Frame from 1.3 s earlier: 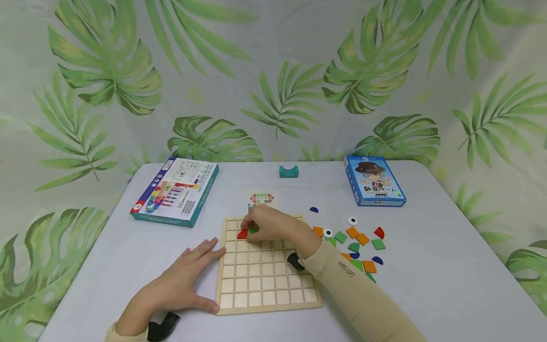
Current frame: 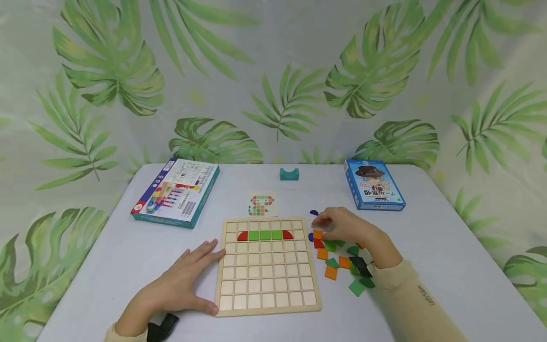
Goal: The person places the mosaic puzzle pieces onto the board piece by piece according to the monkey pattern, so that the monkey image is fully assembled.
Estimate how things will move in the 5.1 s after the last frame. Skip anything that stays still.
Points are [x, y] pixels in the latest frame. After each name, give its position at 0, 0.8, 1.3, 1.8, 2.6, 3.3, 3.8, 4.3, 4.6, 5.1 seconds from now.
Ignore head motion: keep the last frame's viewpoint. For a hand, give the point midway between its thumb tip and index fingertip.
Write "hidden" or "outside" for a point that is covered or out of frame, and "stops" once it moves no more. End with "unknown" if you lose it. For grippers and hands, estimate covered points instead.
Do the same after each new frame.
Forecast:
orange square tile: [318, 235] [316, 232] [315, 229] [301, 225] [260, 234] [243, 246] stops
right hand: [319, 232] [319, 232] [318, 230] [303, 226] [265, 235] [247, 246] [247, 247] [246, 246] [246, 239] [246, 238]

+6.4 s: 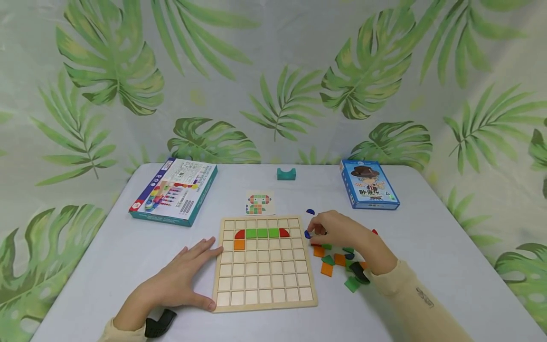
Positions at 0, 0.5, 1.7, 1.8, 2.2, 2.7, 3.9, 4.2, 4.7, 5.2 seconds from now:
red quarter-circle tile: hidden [315, 236] [316, 231] [316, 231] [313, 231] [315, 229] [270, 238] [250, 248] [240, 255] [239, 255]
right hand: [312, 237] [314, 241] [317, 233] [316, 233] [315, 231] [315, 231] [274, 241] [254, 251] [244, 256] [243, 258]

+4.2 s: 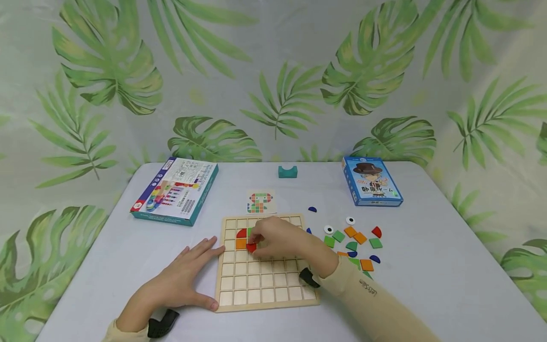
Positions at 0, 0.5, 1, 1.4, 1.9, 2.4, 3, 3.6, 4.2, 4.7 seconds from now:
red quarter-circle tile: [251, 247] [242, 254] stops
right hand: [256, 250] [246, 255] [244, 257] [244, 258] [245, 258] [245, 258] [263, 250] [315, 234] [343, 236] [353, 242]

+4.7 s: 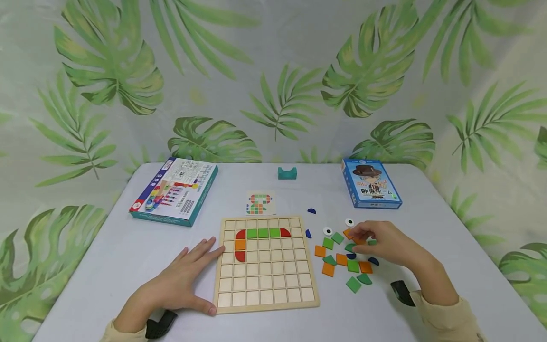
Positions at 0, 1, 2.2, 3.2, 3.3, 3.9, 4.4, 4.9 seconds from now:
bright green square tile: [328, 243] [328, 243] [326, 237] [262, 248] [259, 249] [252, 255] stops
right hand: [352, 244] [332, 244] [330, 239] [267, 249] [264, 250] [257, 256] [257, 256] [248, 255]

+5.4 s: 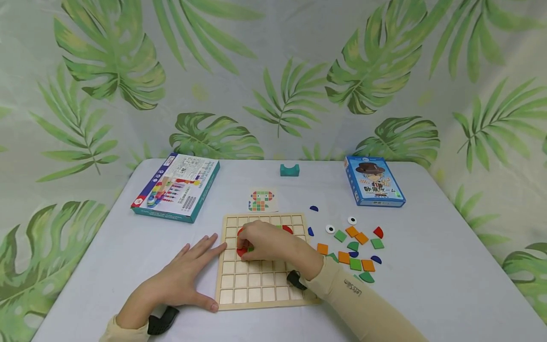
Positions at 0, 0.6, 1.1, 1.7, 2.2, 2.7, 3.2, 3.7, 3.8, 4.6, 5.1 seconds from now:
mint green square tile: [340, 235] [340, 235] [340, 235] [340, 235] [340, 235] [340, 235] [338, 236] [337, 236] [336, 237] [301, 243] [282, 249]
right hand: [245, 255] [253, 249] [295, 237] [334, 234] [344, 235] [340, 235] [338, 235] [338, 237] [337, 238] [304, 244] [285, 250]

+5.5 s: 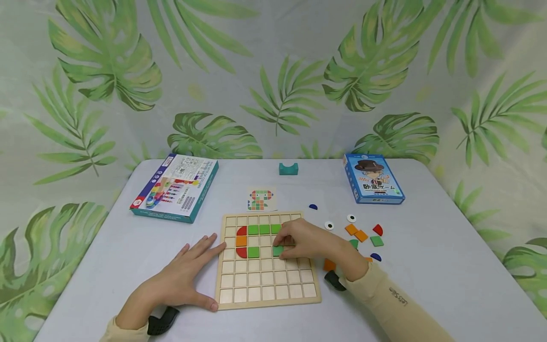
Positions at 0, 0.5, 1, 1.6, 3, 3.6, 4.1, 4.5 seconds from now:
red quarter-circle tile: [378, 229] [378, 229] [378, 229] hidden [379, 231] [380, 230] [373, 227] [349, 226]
right hand: [281, 252] [281, 252] [285, 245] [334, 226] [377, 232] [379, 232] [371, 229] [349, 228]

